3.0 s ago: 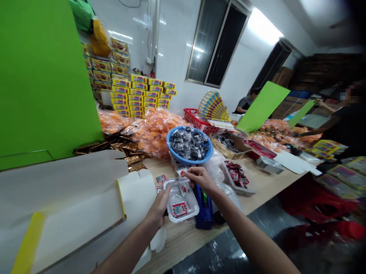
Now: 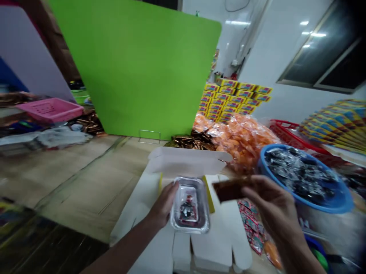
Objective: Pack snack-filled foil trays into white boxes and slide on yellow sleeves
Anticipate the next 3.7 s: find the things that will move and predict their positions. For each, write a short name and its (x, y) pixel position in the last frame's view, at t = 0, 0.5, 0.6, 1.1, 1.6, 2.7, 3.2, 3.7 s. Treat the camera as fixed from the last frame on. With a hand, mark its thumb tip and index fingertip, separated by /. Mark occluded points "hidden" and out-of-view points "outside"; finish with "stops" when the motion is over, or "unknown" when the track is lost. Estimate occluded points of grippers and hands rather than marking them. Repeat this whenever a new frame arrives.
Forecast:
foil tray: (190, 205) (138, 260) (122, 270) (121, 248) (170, 197) (167, 191) stops
brown foil snack packet: (232, 189) (143, 259) (128, 269) (125, 248) (169, 196) (165, 195) stops
orange snack in clear wrapper: hidden hidden hidden hidden hidden hidden (224, 148) (263, 166)
left hand: (184, 181)/(188, 184) (110, 244)/(119, 234) (94, 260)/(100, 251) (101, 228)/(113, 220) (158, 180)/(163, 181) unknown
right hand: (241, 187)/(241, 178) (121, 193)/(120, 193) (115, 191)/(116, 192) (168, 186)/(165, 191) (184, 196)/(186, 197) (219, 155)/(219, 143) (229, 148)/(225, 148) (275, 164)/(273, 160)

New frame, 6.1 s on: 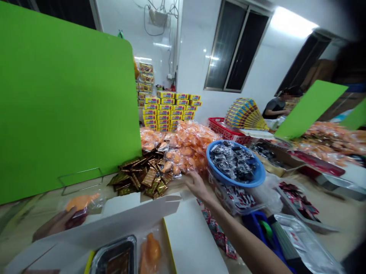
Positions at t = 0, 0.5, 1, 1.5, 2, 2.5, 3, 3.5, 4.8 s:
yellow printed box with white inside: (126, 244) (126, 244) (124, 255) (121, 273) outside (125, 267) outside outside (121, 273)
orange snack in clear wrapper: hidden (239, 239) (244, 235) (115, 273) outside outside outside outside hidden
right hand: (186, 182)/(183, 176) (240, 251)/(229, 228) (250, 253)/(249, 251) outside outside outside (171, 228)/(178, 222) (166, 259)/(160, 245) (165, 230)/(163, 224)

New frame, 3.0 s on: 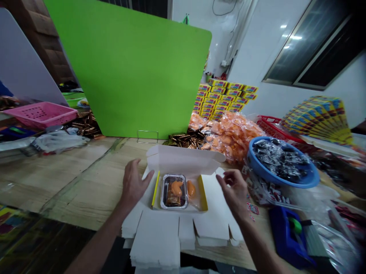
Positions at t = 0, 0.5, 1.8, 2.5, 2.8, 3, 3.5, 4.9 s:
yellow printed box with white inside: (180, 185) (183, 192) (184, 181) (181, 182) (182, 183) (181, 184) (188, 183) (195, 182)
left hand: (152, 169)/(145, 161) (158, 195)/(164, 179) (170, 179)/(169, 170) (161, 161)/(157, 168) (159, 170)/(164, 168) (158, 182)/(165, 175) (180, 174)/(187, 172) (182, 178)/(194, 177)
right hand: (214, 174)/(218, 174) (205, 191)/(201, 184) (210, 173)/(209, 170) (206, 181)/(204, 176) (206, 182)/(199, 174) (204, 182)/(196, 165) (292, 242)/(283, 240) (294, 256)/(290, 261)

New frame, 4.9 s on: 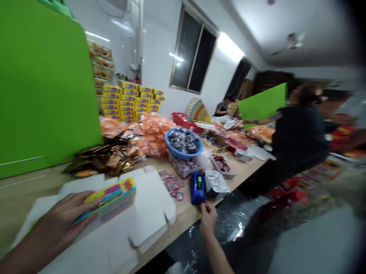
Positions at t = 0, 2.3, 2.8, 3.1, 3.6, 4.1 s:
yellow printed box with white inside: (109, 232) (109, 232) (117, 227) (110, 229) (125, 225) (127, 226)
left hand: (93, 208)/(109, 197) outside outside outside/(0, 264) (69, 202)/(66, 200) (54, 208)/(65, 207)
right hand: (203, 203)/(203, 207) (112, 248)/(119, 246) outside outside outside outside

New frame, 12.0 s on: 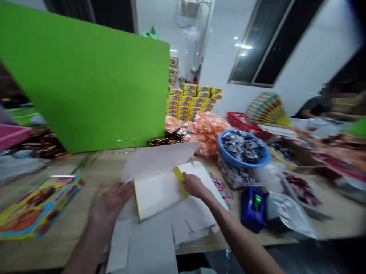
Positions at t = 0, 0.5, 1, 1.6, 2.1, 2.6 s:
yellow printed box with white inside: (160, 186) (159, 188) (168, 182) (171, 183) stops
foil tray: (289, 213) (289, 213) (284, 209) (288, 211) (232, 196) hidden
right hand: (183, 183)/(181, 180) (224, 191)/(222, 191) (308, 217)/(305, 215) (313, 217)/(310, 219) (245, 189)/(238, 192) (228, 179)/(227, 182)

